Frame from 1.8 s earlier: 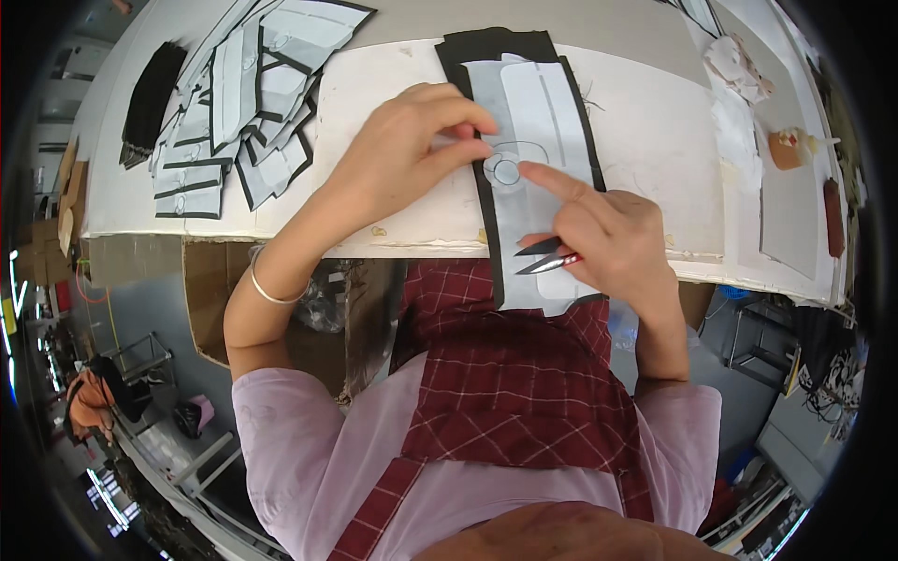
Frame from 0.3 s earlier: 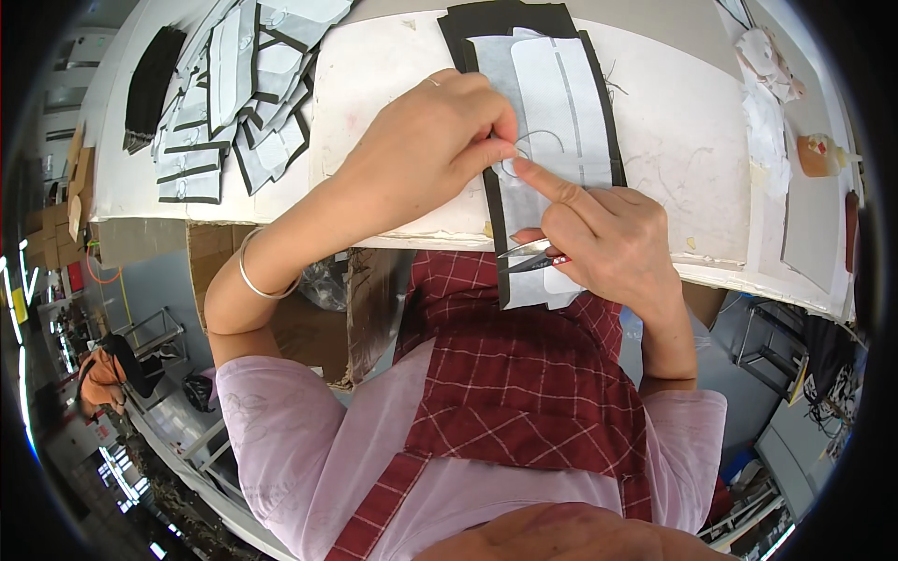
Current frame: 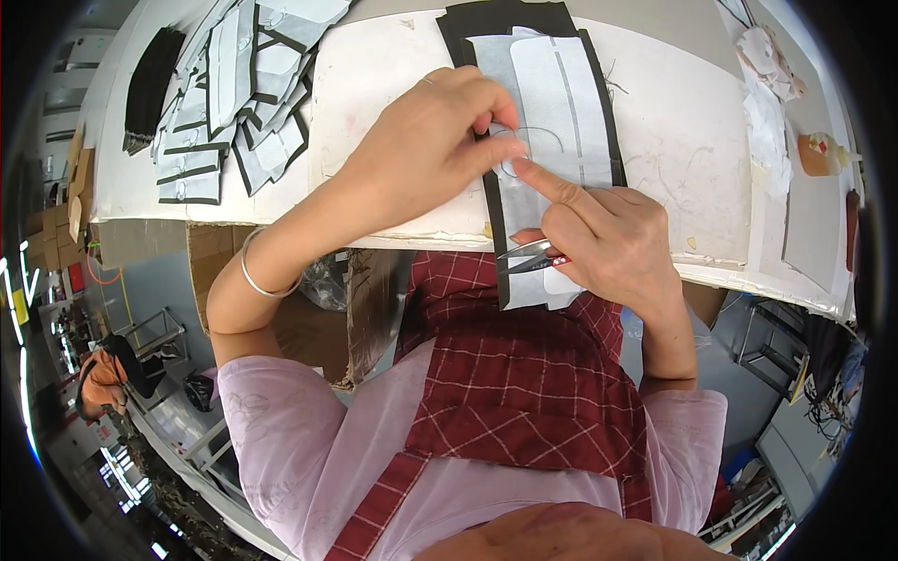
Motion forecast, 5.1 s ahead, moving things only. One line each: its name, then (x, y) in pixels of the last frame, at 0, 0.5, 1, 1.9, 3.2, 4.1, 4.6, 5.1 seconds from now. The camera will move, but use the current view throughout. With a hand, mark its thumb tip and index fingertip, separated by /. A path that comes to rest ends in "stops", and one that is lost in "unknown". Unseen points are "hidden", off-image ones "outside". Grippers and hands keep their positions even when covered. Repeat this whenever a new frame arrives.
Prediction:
red-handled thread snips: (540, 255) (541, 256) (543, 257) (554, 255) (555, 113) (557, 99) (622, 84) (632, 205)
left hand: (503, 128)/(498, 122) (500, 128)/(490, 116) (487, 127)/(474, 121) (475, 150)/(477, 136) (486, 129)/(482, 113) (483, 119)/(480, 112) (262, 249)/(256, 235) (511, 64)/(489, 21)
right hand: (527, 235)/(581, 239) (529, 235)/(586, 241) (531, 232)/(581, 239) (534, 235)/(587, 241) (524, 138)/(576, 128) (519, 124)/(587, 115) (611, 108)/(648, 118) (584, 233)/(607, 201)

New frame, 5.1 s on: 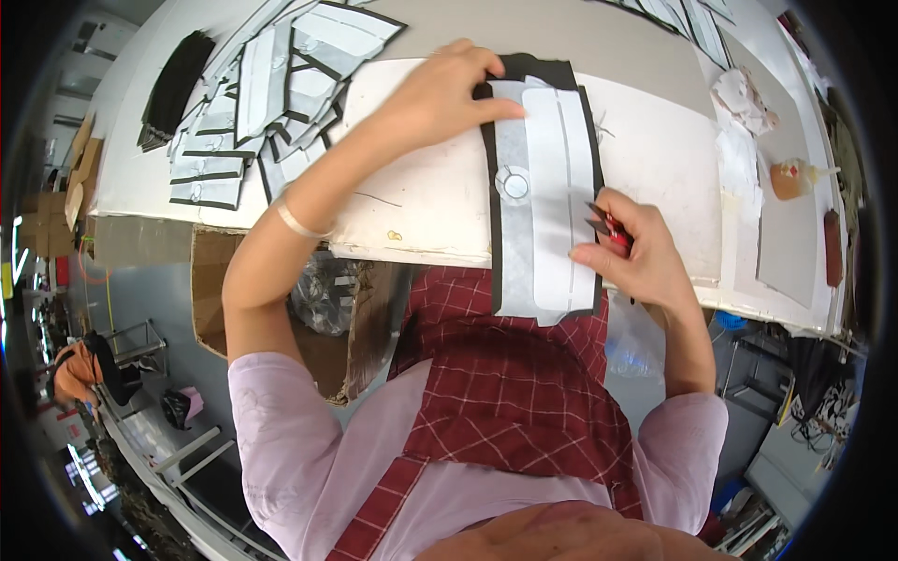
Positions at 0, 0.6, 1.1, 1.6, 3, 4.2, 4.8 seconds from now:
red-handled thread snips: (613, 231) (608, 234) (626, 239) (610, 167) (586, 255) (584, 179) (707, 227)
black fabric panel with white backing: (544, 191) (337, 64) (343, 72) stops
left hand: (512, 111)/(496, 71) (266, 19)/(264, 23) (580, 147)/(570, 135) (584, 143)/(566, 146) (542, 177)/(526, 185) (545, 144)/(515, 162) (454, 213)/(430, 242)
right hand: (571, 257)/(591, 229) (569, 273)/(605, 241) (609, 253)/(617, 243) (601, 178)/(626, 187) (560, 253)/(575, 234) (561, 197)/(584, 198) (674, 189)/(686, 200)

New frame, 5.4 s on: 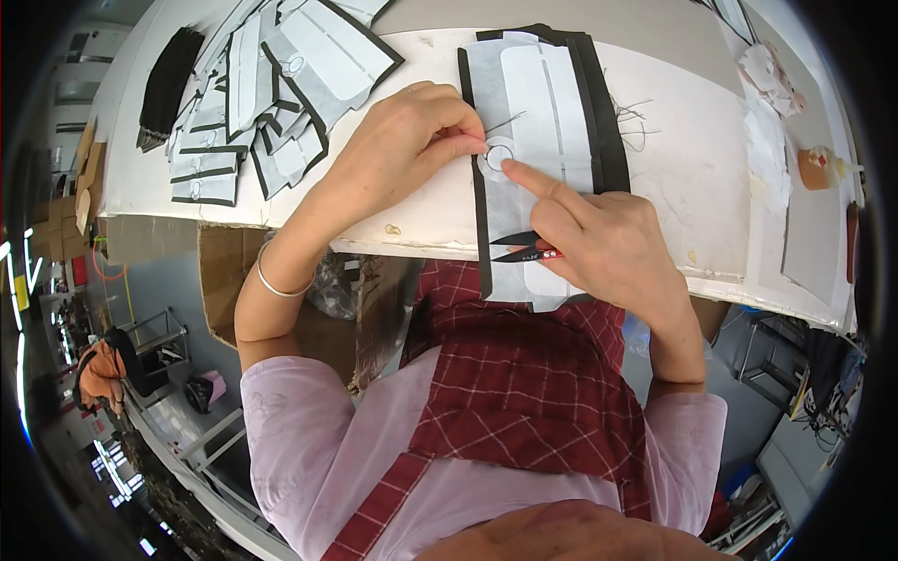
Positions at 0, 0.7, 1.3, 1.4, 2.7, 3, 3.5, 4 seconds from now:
red-handled thread snips: (533, 248) (531, 246) (532, 247) (531, 246) (533, 248) (535, 246) (574, 236) (536, 107)
left hand: (470, 145)/(469, 132) (482, 143)/(483, 136) (479, 141)/(476, 133) (476, 140)/(477, 131) (470, 118)/(465, 112) (447, 123)/(439, 121) (461, 144)/(455, 132) (471, 123)/(467, 115)
right hand: (547, 243)/(564, 231) (544, 240)/(570, 235) (537, 243)/(571, 236) (539, 243)/(566, 233) (546, 242)/(556, 225) (547, 245)/(557, 225) (554, 244)/(579, 221) (513, 130)/(567, 118)

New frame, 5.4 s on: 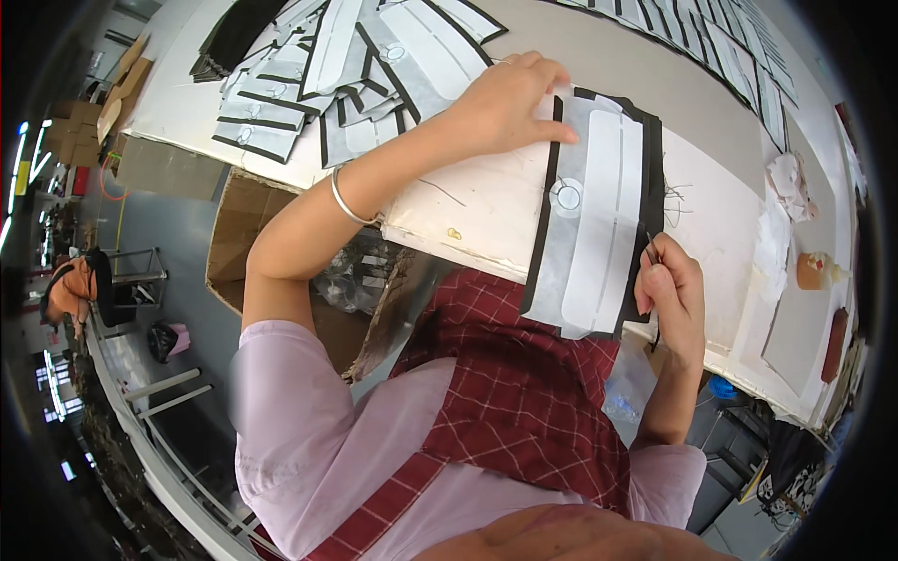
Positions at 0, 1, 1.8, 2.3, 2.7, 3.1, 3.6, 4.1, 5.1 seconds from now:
red-handled thread snips: (652, 252) (655, 284) (668, 224) (684, 240) (601, 293) (601, 284) (639, 288) (637, 225) (576, 307)
black fabric panel with white backing: (592, 208) (474, 41) stops
black fabric panel with white backing: hidden (621, 225) (621, 225) (621, 225) (621, 225) (621, 225) (612, 229) (561, 64) (601, 231)
left hand: (571, 132)/(557, 93) (640, 186)/(646, 175) (674, 188)/(658, 193) (673, 168)/(658, 178) (459, 257)/(462, 239) (630, 220)/(593, 226) (624, 198)/(580, 203) (539, 7)/(579, 1) (567, 206)/(578, 196)
right hand: (646, 261)/(644, 279) (632, 296)/(641, 291) (656, 221)/(670, 239) (662, 246)/(669, 255) (591, 294)/(634, 267) (591, 285)/(631, 254) (606, 290)/(639, 266) (614, 239)/(633, 245) (576, 294)/(614, 300)

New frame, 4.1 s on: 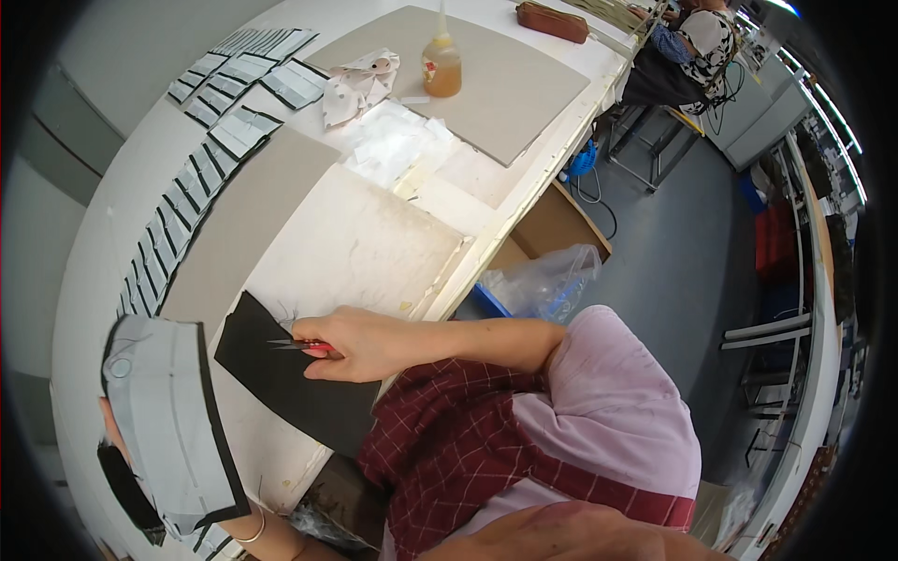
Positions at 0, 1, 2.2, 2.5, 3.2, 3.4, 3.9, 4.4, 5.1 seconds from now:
red-handled thread snips: (307, 346) (363, 417) stops
black fabric panel with white backing: (168, 418) (310, 379) stops
left hand: (142, 401)/(140, 358) (285, 398)/(278, 388) (289, 406)/(279, 396) (288, 400)/(280, 399) (288, 398)/(283, 393) (279, 399)/(272, 395) (284, 396)/(277, 392) (288, 396)/(282, 392) (263, 439)/(253, 436)
right hand: (312, 374)/(326, 350) (358, 409)/(357, 391) (351, 412)/(356, 391) (348, 414)/(352, 394) (349, 418)/(359, 392) (349, 418)/(359, 392) (350, 417)/(360, 393) (349, 417)/(350, 398) (351, 416)/(359, 392)

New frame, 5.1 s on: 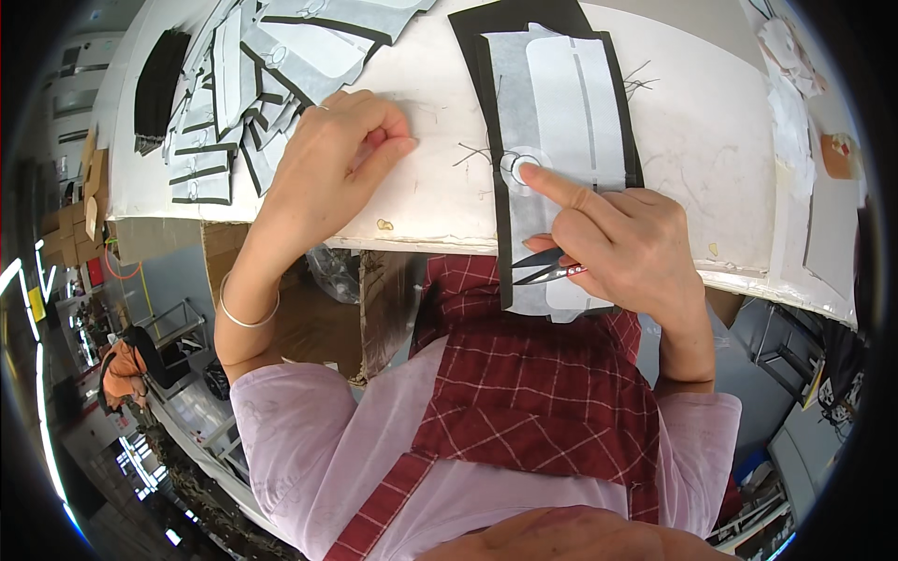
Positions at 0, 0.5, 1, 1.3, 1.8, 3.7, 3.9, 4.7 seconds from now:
red-handled thread snips: (553, 265) (556, 263) (556, 263) (558, 263) (577, 262) (606, 90) (625, 143) (567, 237)
left hand: (404, 147)/(396, 133) (474, 154)/(469, 144) (464, 163)/(480, 148) (485, 145)/(485, 137) (466, 153)/(488, 135) (481, 107)/(477, 111) (449, 137)/(447, 149) (449, 153)/(445, 159)
right hand: (544, 242)/(599, 246) (543, 242)/(589, 237) (544, 242)/(590, 238) (542, 244)/(607, 251) (563, 242)/(602, 241) (577, 112)/(621, 119) (604, 171)/(626, 164) (553, 262)/(598, 228)

